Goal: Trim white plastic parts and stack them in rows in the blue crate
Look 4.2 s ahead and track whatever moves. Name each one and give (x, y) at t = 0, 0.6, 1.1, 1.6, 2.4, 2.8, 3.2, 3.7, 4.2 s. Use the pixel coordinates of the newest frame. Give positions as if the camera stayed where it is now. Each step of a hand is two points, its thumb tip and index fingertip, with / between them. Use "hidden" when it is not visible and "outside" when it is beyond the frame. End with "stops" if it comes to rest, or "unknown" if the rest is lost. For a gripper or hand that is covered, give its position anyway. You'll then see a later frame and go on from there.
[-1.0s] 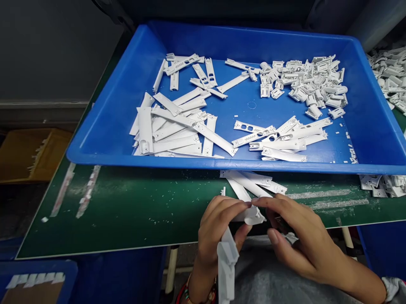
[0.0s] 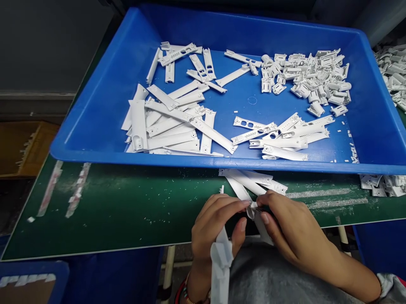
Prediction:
green craft knife: (261, 209) (275, 229) (261, 235) (256, 228) (256, 212) (259, 225) (258, 223) (260, 233) hidden
white plastic strip: (252, 212) (242, 229) (241, 224) (240, 223) (242, 223) (241, 223) (242, 224) (241, 228) (243, 226)
white plastic strip: (222, 251) (208, 288) (218, 268) (211, 257) (211, 257) (211, 257) (212, 256) (209, 261) (216, 261)
left hand: (244, 216)/(250, 208) (244, 237)/(246, 214) (242, 230)/(250, 215) (246, 230)/(248, 213) (243, 227)/(246, 215) (241, 227)/(244, 212) (247, 230)/(249, 216) (245, 237)/(250, 218) (252, 237)/(257, 218)
right hand: (264, 214)/(255, 214) (273, 241)/(266, 232) (264, 246)/(252, 240) (262, 235)/(251, 234) (264, 221)/(257, 219) (263, 233)/(253, 230) (263, 233)/(254, 229) (274, 232)/(255, 234) (254, 240)/(259, 247)

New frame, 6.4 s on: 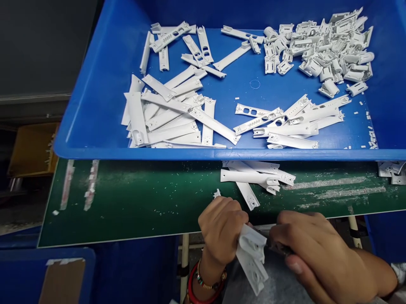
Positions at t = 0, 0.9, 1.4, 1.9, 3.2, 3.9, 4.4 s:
green craft knife: (279, 248) (273, 259) (281, 241) (277, 231) hidden (322, 206) hidden
white plastic strip: (251, 239) (244, 244) (243, 245) (251, 232) (251, 230) (260, 179) (242, 176)
white plastic strip: (253, 263) (246, 268) (250, 260) (254, 252) (255, 252) (202, 249) (235, 220)
white plastic strip: (251, 274) (244, 280) (243, 280) (251, 266) (251, 264) (185, 292) (231, 259)
left hand: (253, 221)/(245, 236) (247, 228)/(242, 236) (250, 225)/(243, 238) (251, 214)/(244, 233) (251, 212)/(246, 227) (213, 241)/(226, 219) (243, 232)/(233, 212)
right hand: (290, 258)/(267, 247) (267, 272)/(253, 253) (274, 241)/(263, 240) (281, 230)/(263, 227) (262, 249)/(269, 241) (293, 192)/(284, 175) (283, 231)/(256, 235)

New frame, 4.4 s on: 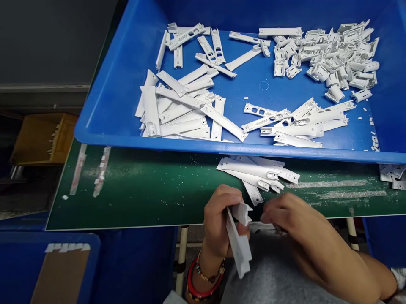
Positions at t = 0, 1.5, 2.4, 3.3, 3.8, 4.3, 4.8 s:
green craft knife: hidden (285, 187) (276, 201) (301, 171) (271, 205) stops
white plastic strip: (240, 212) hidden (251, 217) (267, 164) stops
white plastic strip: (238, 245) hidden (250, 236) (244, 231) (253, 217) (252, 216) (249, 221)
right hand: (288, 223)/(262, 225) (279, 209)/(265, 198) (273, 220)/(269, 230) (295, 192)/(286, 173) (275, 226)/(262, 225) (277, 225)/(261, 224) (272, 223)/(251, 211)

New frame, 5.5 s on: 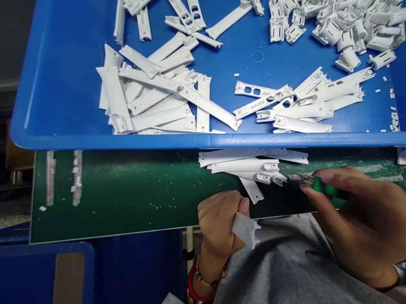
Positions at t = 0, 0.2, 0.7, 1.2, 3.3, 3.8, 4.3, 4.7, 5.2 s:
green craft knife: (325, 187) (283, 224) (301, 208) (273, 225) (344, 176) (344, 176) (344, 176) (344, 176) hidden
white plastic strip: (244, 229) (248, 226) (255, 221) (256, 216) hidden hidden hidden hidden hidden
bunch of white plastic strips: (252, 171) (252, 171) (252, 171) (252, 171) (215, 260) (160, 288) outside outside outside
left hand: (244, 197)/(245, 220) (247, 196)/(245, 218) (250, 196)/(248, 219) (249, 193)/(249, 214) (235, 186)/(249, 190) unknown
right hand: (299, 202)/(297, 196) (284, 230)/(277, 227) (290, 206)/(280, 210) (265, 229)/(278, 234) unknown

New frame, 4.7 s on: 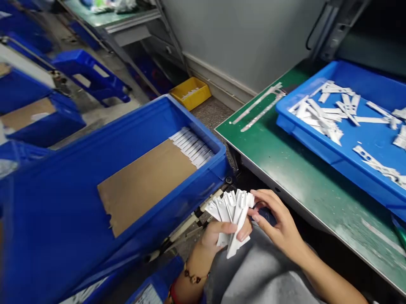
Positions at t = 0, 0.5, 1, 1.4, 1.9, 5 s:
bunch of white plastic strips: (231, 215) (185, 206) (159, 169) (164, 167) (167, 168) (172, 177)
white plastic strip: hidden (201, 204) (199, 168) (207, 172) (212, 174) hidden
left hand: (236, 227)/(242, 233) (199, 211)/(206, 215) (165, 171)/(165, 170) (162, 179)/(166, 174) (161, 182)/(168, 176) (162, 187)/(172, 185)
right hand: (255, 215)/(251, 195) (214, 196)/(215, 185) (200, 152)/(204, 153) (209, 160)/(210, 162) (214, 165)/(217, 167) (222, 167)/(223, 166)

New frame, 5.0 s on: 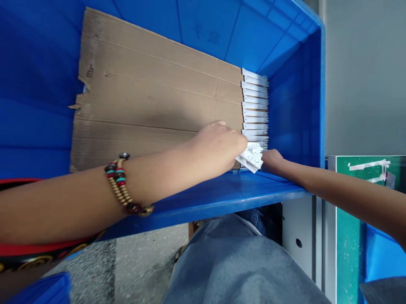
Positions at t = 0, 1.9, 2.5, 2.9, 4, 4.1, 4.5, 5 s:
bunch of white plastic strips: (251, 156) (250, 158) (248, 158) (249, 158) (237, 158) (234, 160) (232, 159) (230, 160)
left hand: (225, 152)/(231, 155) (227, 151)/(231, 156) (226, 151)/(229, 157) (224, 151)/(228, 156) (218, 154)/(223, 156) (217, 156)/(221, 157) (213, 158)/(219, 154) (213, 158)/(218, 157)

